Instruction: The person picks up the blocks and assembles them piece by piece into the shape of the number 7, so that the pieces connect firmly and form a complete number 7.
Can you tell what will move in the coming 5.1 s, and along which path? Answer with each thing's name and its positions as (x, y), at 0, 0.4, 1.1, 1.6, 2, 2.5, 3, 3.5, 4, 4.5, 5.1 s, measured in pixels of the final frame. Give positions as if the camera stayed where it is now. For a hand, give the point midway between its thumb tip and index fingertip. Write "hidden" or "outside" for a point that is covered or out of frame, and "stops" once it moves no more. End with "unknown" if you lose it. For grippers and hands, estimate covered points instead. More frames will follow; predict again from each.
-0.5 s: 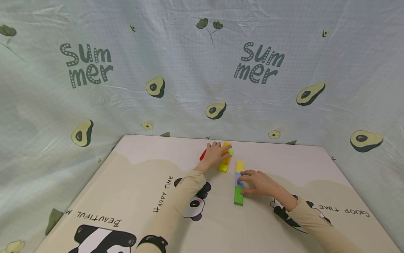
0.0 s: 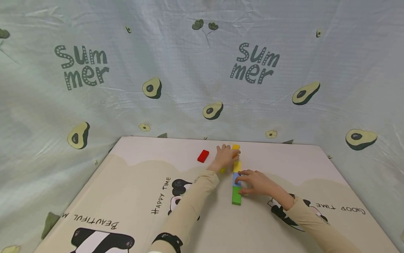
long golden yellow block: (235, 148) (237, 151) (237, 155) (239, 156) (237, 155) stops
left hand: (236, 154) (238, 157) (239, 159) (235, 162) (234, 162) (236, 158) (235, 158) (235, 158) (234, 165) (235, 171) (236, 179)

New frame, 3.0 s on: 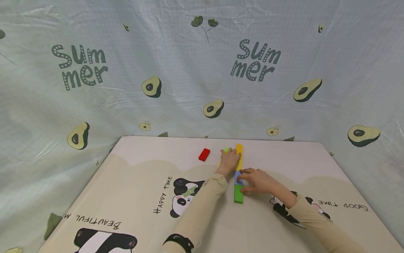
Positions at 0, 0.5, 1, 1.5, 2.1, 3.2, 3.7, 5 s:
left hand: (236, 157) (236, 156) (235, 164) (237, 170) (237, 178) stops
right hand: (237, 188) (237, 187) (237, 187) (237, 186) (239, 187) (240, 184) (244, 158) (224, 153)

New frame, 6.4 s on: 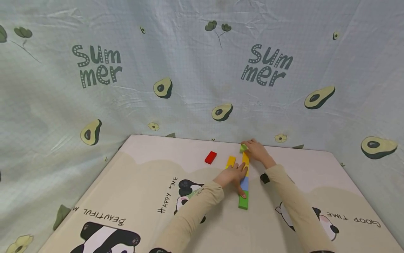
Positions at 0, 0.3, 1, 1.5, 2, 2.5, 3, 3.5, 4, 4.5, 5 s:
right hand: (240, 148) (244, 147) (244, 148) (245, 149) (244, 150) (244, 149) (245, 149) (243, 150) (236, 154) (230, 159) (228, 162)

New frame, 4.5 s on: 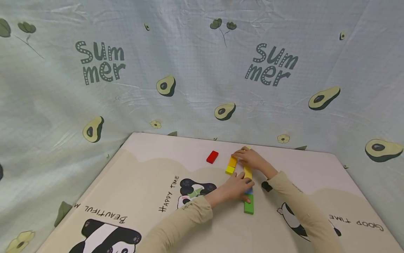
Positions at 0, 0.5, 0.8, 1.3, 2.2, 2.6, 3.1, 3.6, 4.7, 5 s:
long golden yellow block: (233, 162) (233, 163) (232, 163) (233, 162) (232, 158) (235, 152) stops
right hand: (233, 158) (231, 162) (230, 162) (230, 161) (230, 158) (232, 153) (233, 149) (232, 149) (236, 154) (235, 155)

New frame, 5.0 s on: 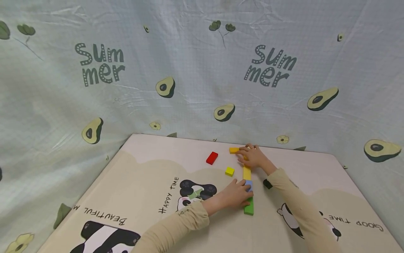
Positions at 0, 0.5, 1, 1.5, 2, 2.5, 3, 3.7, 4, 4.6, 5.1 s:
right hand: (234, 156) (235, 155) (235, 149) (233, 153) (234, 153) (235, 154) (235, 154) (234, 154) (232, 158) (229, 169) (226, 173)

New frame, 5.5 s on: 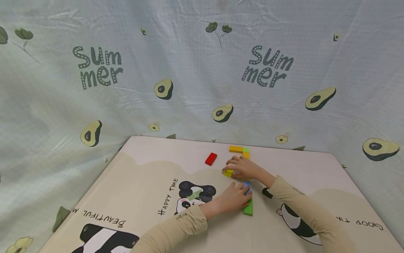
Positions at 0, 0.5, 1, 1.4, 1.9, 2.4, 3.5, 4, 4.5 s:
small bright yellow block: (228, 173) (227, 173) (227, 173) (227, 173) (228, 173) (230, 170) (231, 148) (228, 147) (225, 146)
right hand: (224, 174) (224, 174) (224, 175) (224, 174) (224, 174) (225, 171) (226, 149) (222, 148) (220, 146)

